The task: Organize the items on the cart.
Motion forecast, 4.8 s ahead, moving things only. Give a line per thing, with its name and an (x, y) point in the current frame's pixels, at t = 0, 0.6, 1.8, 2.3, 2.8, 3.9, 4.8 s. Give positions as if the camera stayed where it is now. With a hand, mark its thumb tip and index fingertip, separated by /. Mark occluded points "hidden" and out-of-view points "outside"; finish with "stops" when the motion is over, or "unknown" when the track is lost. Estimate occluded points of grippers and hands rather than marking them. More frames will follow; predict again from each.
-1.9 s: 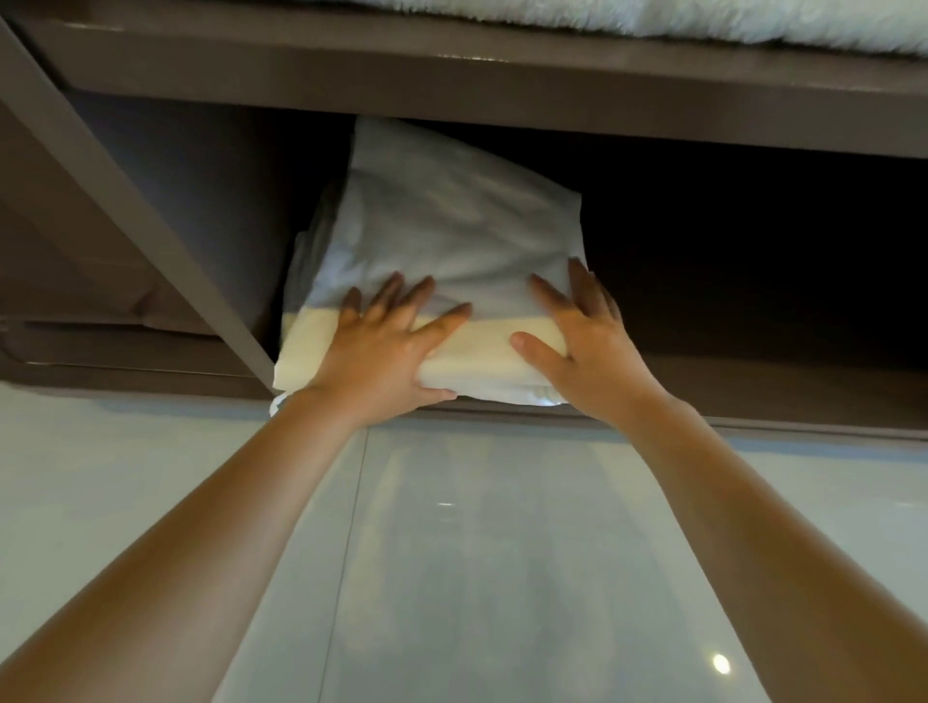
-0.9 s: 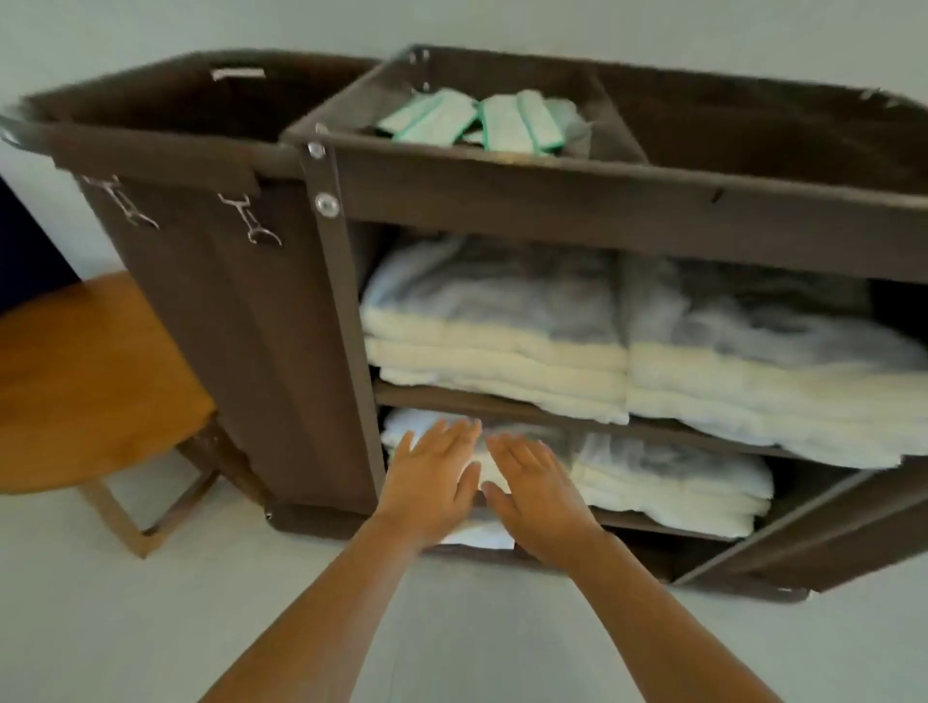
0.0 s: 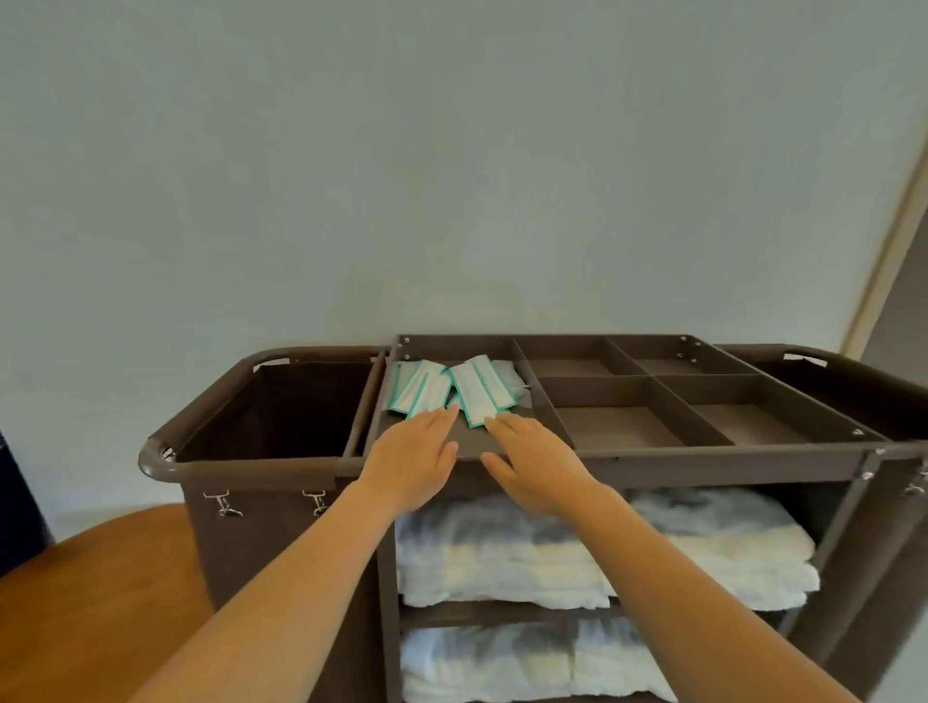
bunch of long white and teal packets: (480, 388) (481, 386) (456, 351) (478, 339) (481, 329) (484, 357) (460, 360)
left hand: (457, 432)/(456, 393) (479, 394)/(474, 375) (468, 352)/(476, 352) (482, 348)/(482, 343) (468, 335)/(476, 330) (428, 375)/(424, 363) (427, 343)/(428, 327)
right hand: (481, 448)/(483, 413) (498, 382)/(499, 378) (471, 393)/(470, 374) (485, 345)/(480, 344) (497, 336)/(493, 335) (491, 364)/(489, 359) (476, 365)/(469, 359)

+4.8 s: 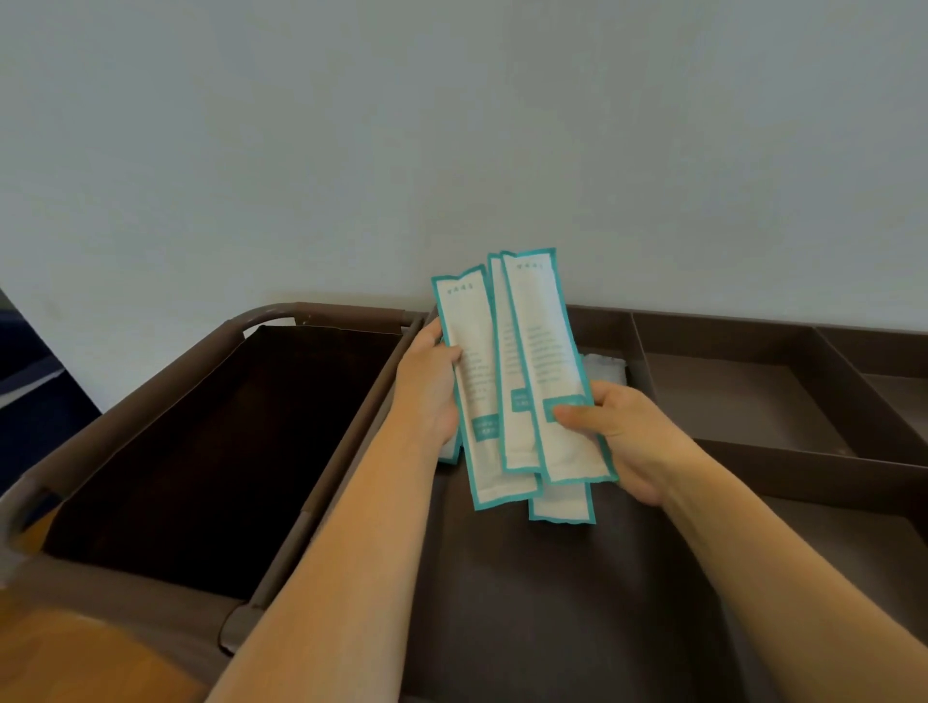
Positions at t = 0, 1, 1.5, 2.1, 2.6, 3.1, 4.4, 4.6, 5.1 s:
bunch of long white and teal packets: (522, 377) (566, 372) (579, 364) (602, 338) (666, 340) (810, 379) (788, 388) (776, 391) (763, 392)
long white and teal packet: hidden (452, 373) (491, 338) (483, 301) (587, 337) (735, 385) (693, 376) (683, 370) (678, 379)
left hand: (461, 346)/(468, 312) (481, 426)/(455, 391) (488, 373)/(485, 355) (470, 331)/(482, 313) (577, 356)/(584, 346) (712, 397)/(694, 367) (700, 410)/(684, 385) (699, 410)/(684, 397) (770, 436)/(738, 419)
right hand: (545, 409)/(533, 390) (563, 402)/(554, 374) (574, 389)/(566, 364) (593, 371)/(588, 343) (654, 368)/(645, 350) (804, 394)/(783, 377) (787, 416)/(775, 400) (785, 434)/(777, 414) (784, 411)/(789, 393)

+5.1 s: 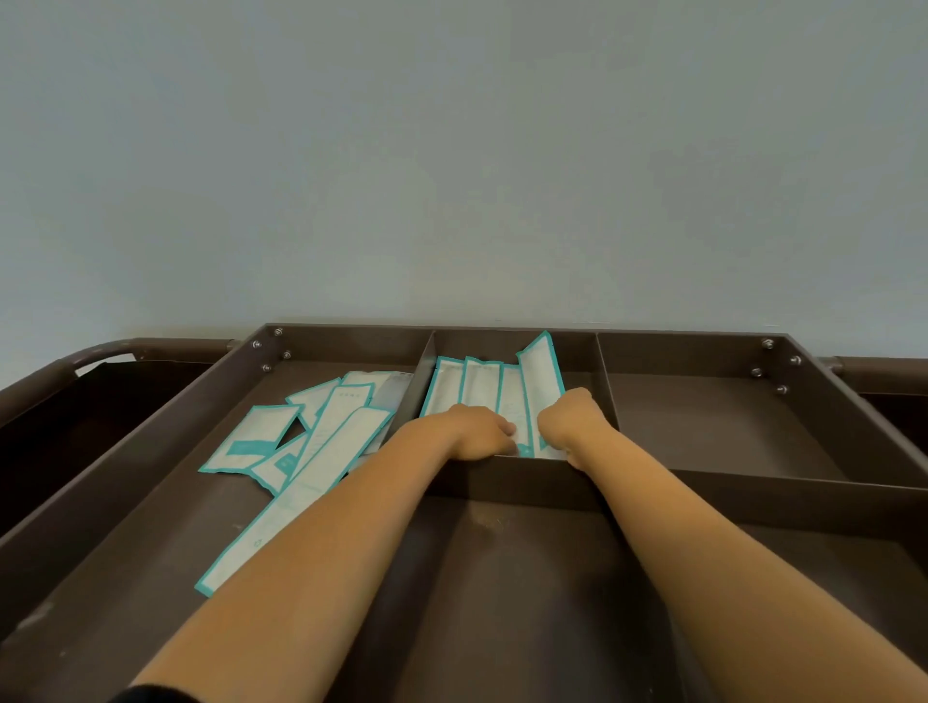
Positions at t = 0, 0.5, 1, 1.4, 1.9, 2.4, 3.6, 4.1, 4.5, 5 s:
bunch of long white and teal packets: (522, 399) (520, 397) (500, 406) stops
pair of wide long white and teal packets: (307, 483) (307, 483) (307, 483) (305, 498) (289, 472) (292, 455) (306, 384) (304, 395) (320, 412) (483, 565)
left hand: (515, 442)/(510, 426) (511, 448)/(519, 410) (469, 379)/(471, 361) (342, 492)/(322, 463) (289, 482)/(281, 454) (261, 447)/(302, 455) (254, 383)/(266, 359) (253, 376)/(269, 360) (260, 388)/(270, 390) (435, 533)/(447, 500)
right hand: (541, 416)/(560, 399) (530, 439)/(543, 409) (491, 388)/(488, 369) (322, 438)/(317, 425) (301, 458)/(307, 451) (299, 397)/(303, 409) (333, 388)/(320, 380) (295, 397)/(302, 383) (292, 421)/(312, 381) (453, 564)/(460, 519)

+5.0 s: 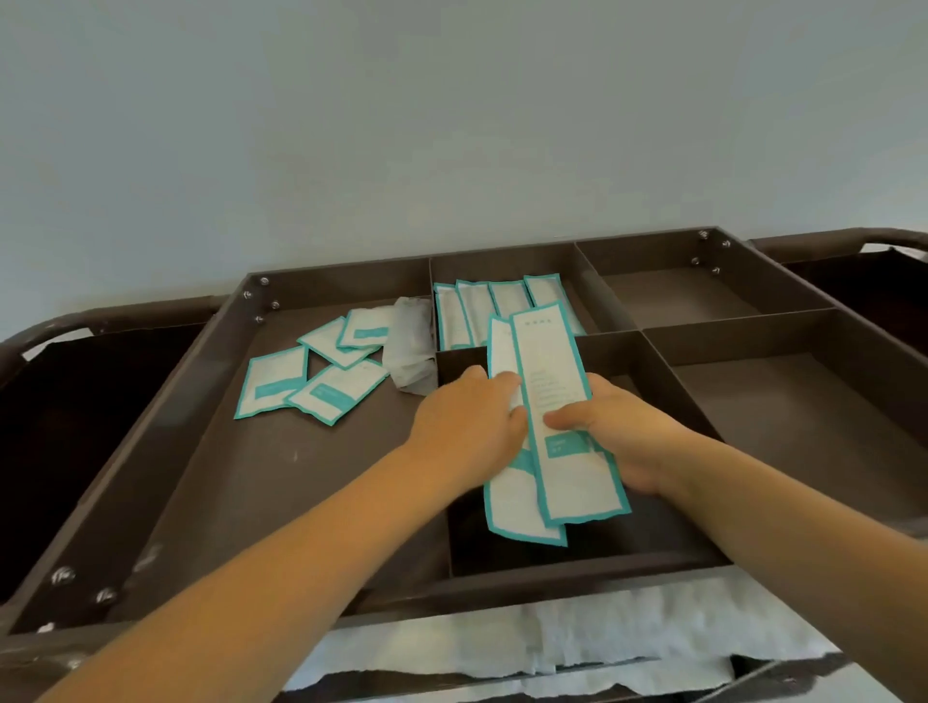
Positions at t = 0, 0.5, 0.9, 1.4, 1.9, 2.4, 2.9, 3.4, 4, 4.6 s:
pair of wide long white and teal packets: (548, 423) (535, 452) (532, 454) (512, 465) (504, 468) (495, 401) stops
bunch of small white and teal sachets: (322, 367) (322, 367) (322, 367) (322, 367) (322, 367) (322, 367) (328, 363) (339, 372) (288, 342) (359, 337)
left hand: (523, 396)/(516, 376) (518, 454)/(499, 426) (542, 497)/(528, 418) (491, 482)/(491, 458) (487, 485)/(500, 453) (356, 395)/(374, 373) (328, 387)/(306, 345) (338, 390)/(312, 375) (278, 336)/(285, 333) (297, 302)/(328, 322)
right hand: (538, 417)/(532, 387) (531, 469)/(522, 439) (539, 440)/(546, 441) (533, 457)/(529, 461) (513, 467)/(534, 427) (382, 386)/(394, 373) (313, 357)/(328, 336) (316, 362)/(353, 333) (260, 369)/(274, 352) (345, 315)/(352, 306)

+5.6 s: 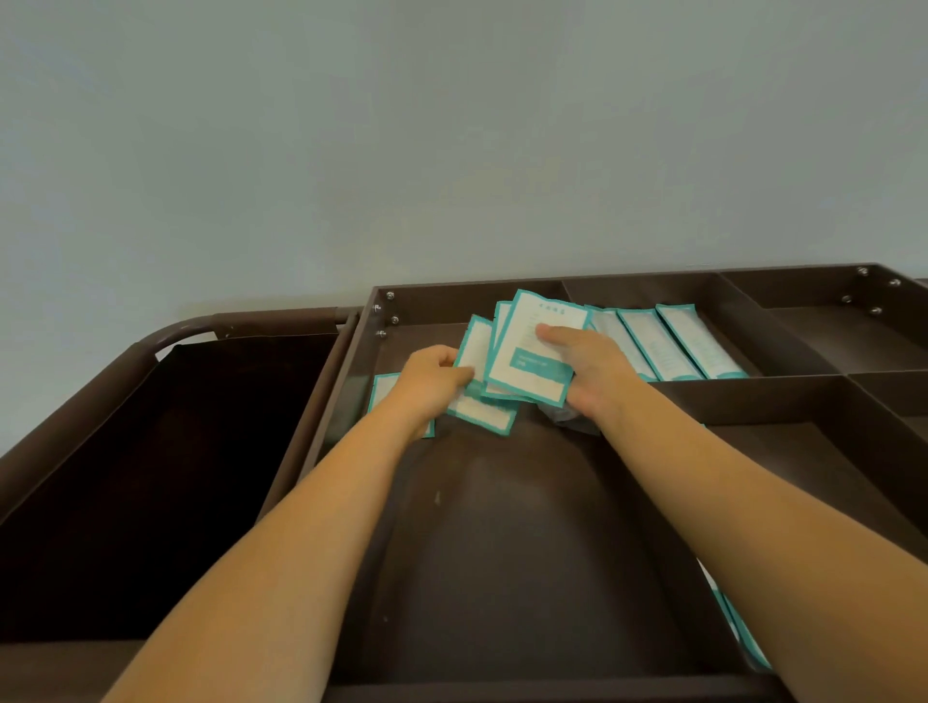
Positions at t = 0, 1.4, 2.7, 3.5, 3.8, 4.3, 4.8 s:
bunch of small white and teal sachets: (522, 355) (525, 336) (504, 338) (803, 325) (870, 298) (812, 313) (786, 326)
left hand: (471, 367)/(474, 364) (442, 335)/(450, 321) (466, 324)/(468, 312) (789, 284)/(798, 291) (862, 265)/(842, 269) (772, 306)/(747, 277) (791, 351)/(747, 326)
right hand: (526, 335)/(530, 328) (558, 318)/(548, 308) (540, 312)/(528, 302) (847, 308)/(822, 300) (915, 283)/(900, 273) (840, 294)/(833, 294) (816, 311)/(807, 310)

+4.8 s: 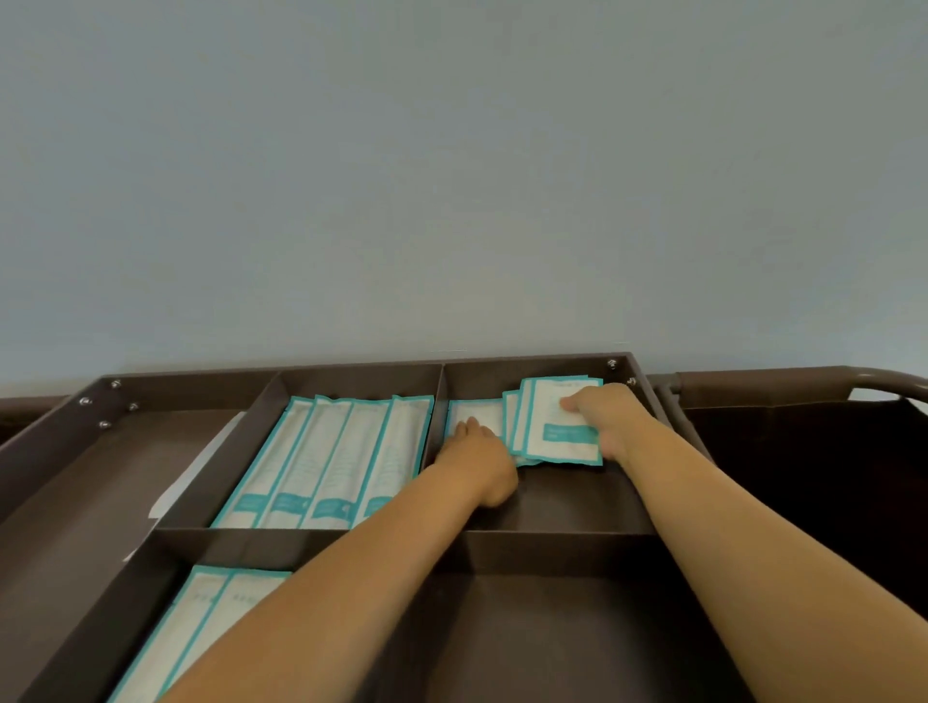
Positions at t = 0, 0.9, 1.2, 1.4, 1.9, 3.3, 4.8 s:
bunch of small white and teal sachets: (534, 423) (521, 430) (523, 426) (523, 429) (544, 440) stops
translucent gray plastic packets: (193, 471) (193, 471) (193, 471) (193, 471) (193, 471) (146, 466) (497, 665)
left hand: (500, 462)/(479, 424) (510, 477)/(541, 422) (514, 478)/(537, 418) (512, 480)/(535, 414) (369, 420)/(372, 367) (33, 535)/(55, 481) outside/(485, 665)
right hand: (554, 410)/(564, 403) (580, 411)/(601, 371) (543, 421)/(552, 394) (566, 427)/(569, 400) (412, 405)/(428, 396) (137, 471)/(181, 455) (543, 694)/(540, 638)

